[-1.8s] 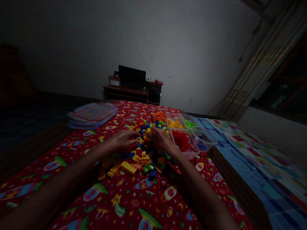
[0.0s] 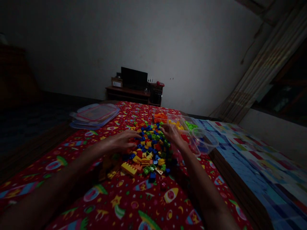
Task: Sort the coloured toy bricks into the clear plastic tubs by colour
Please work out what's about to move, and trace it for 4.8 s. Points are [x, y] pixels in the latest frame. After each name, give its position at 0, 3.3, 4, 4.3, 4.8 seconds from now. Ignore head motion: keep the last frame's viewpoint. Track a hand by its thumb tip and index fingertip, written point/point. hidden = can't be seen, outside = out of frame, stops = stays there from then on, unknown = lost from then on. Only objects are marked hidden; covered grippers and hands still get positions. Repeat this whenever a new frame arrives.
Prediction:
long yellow toy brick: [129, 169] [129, 169] [144, 160] [155, 178] hidden
pile of mixed coloured toy bricks: [145, 152] [136, 152] [146, 149] [147, 152] [150, 144]
left hand: [136, 144]/[141, 139] [112, 139]/[112, 136] [139, 153]/[143, 143] [148, 136]/[151, 130] [164, 203]/[176, 193]
right hand: [161, 128]/[160, 129] [149, 141]/[147, 141] [150, 141]/[145, 141] [159, 138]/[153, 131] [168, 129]/[162, 122]

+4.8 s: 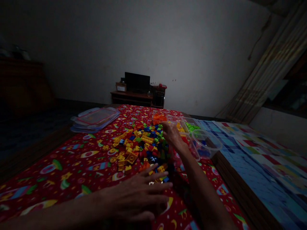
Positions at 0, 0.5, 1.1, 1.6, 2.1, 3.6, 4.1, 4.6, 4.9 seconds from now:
handful of yellow toy bricks: hidden [161, 130] [167, 131] [166, 126] hidden hidden hidden hidden hidden
pile of mixed coloured toy bricks: [141, 148] [143, 141] [133, 151] stops
left hand: [154, 216]/[169, 204] [153, 158]/[159, 155] [139, 131]/[140, 130] [135, 138]/[138, 134] [151, 144]/[155, 145] [132, 121]/[134, 121] [119, 137]/[120, 135] [124, 136]/[123, 137] [128, 135]/[132, 134]
right hand: [164, 131]/[158, 125] [162, 131]/[157, 125] [154, 142]/[147, 135] [154, 135]/[153, 135] [162, 135]/[162, 135] [170, 130]/[168, 130] [167, 122]/[167, 122] [142, 137]/[135, 132] [146, 139]/[140, 135]

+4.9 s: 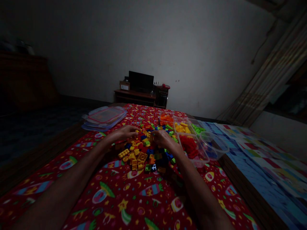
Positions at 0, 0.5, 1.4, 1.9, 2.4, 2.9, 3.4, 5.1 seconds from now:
left hand: [140, 135]/[142, 134] [145, 135]/[147, 130] [151, 132]/[151, 127] [133, 132]/[135, 130] [137, 138]/[139, 132] [140, 131]/[142, 129] [150, 139]/[153, 131] [145, 130]/[147, 129]
right hand: [156, 138]/[150, 134] [152, 137]/[149, 136] [159, 132]/[157, 130] [175, 121]/[175, 120] [147, 144]/[144, 145] [156, 139]/[153, 139] [149, 143]/[144, 136] [185, 125]/[180, 121]

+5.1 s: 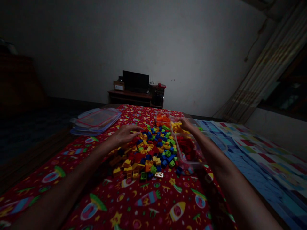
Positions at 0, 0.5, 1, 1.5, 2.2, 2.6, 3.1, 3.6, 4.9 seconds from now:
left hand: [140, 133]/[143, 132] [140, 146]/[146, 142] [141, 139]/[144, 137] [145, 144]/[147, 144] [146, 148]/[144, 149] unknown
right hand: [182, 125]/[177, 121] [163, 141]/[156, 137] [162, 146]/[156, 137] [165, 144]/[166, 146] [161, 143]/[160, 144] [156, 142]/[150, 132] [158, 142]/[155, 142] unknown

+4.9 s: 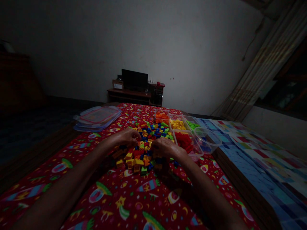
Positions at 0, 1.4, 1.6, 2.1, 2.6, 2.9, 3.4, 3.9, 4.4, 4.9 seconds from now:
red toy brick: hidden [148, 140] [142, 138] [144, 140] hidden hidden hidden hidden hidden hidden
left hand: [137, 143]/[140, 142] [148, 142]/[148, 142] [141, 139]/[144, 139] [146, 141]/[144, 142] [149, 137]/[151, 131] [142, 130]/[140, 130] [136, 131]/[134, 129] [149, 141]/[149, 137] [144, 134]/[147, 132] [155, 132]/[155, 128]
right hand: [155, 152]/[153, 150] [156, 146]/[154, 144] [155, 144]/[152, 143] [149, 143]/[149, 147] [152, 143]/[151, 140] [178, 136]/[177, 135] [159, 141]/[157, 134] [160, 143]/[157, 141] [170, 135]/[164, 136] [166, 139]/[159, 135]

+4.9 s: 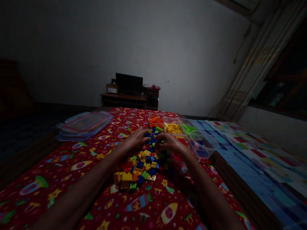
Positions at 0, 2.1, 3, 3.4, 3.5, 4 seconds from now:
pile of mixed coloured toy bricks: [141, 161] [141, 161] [137, 158] [145, 154] [145, 154] [138, 155]
left hand: [149, 138]/[148, 134] [149, 138]/[148, 135] [135, 198]/[152, 189] [146, 152]/[152, 146] [148, 144]/[150, 137] [109, 178]/[108, 150]
right hand: [160, 145]/[153, 141] [197, 134]/[196, 133] [152, 141]/[150, 140] [154, 138]/[153, 137] stops

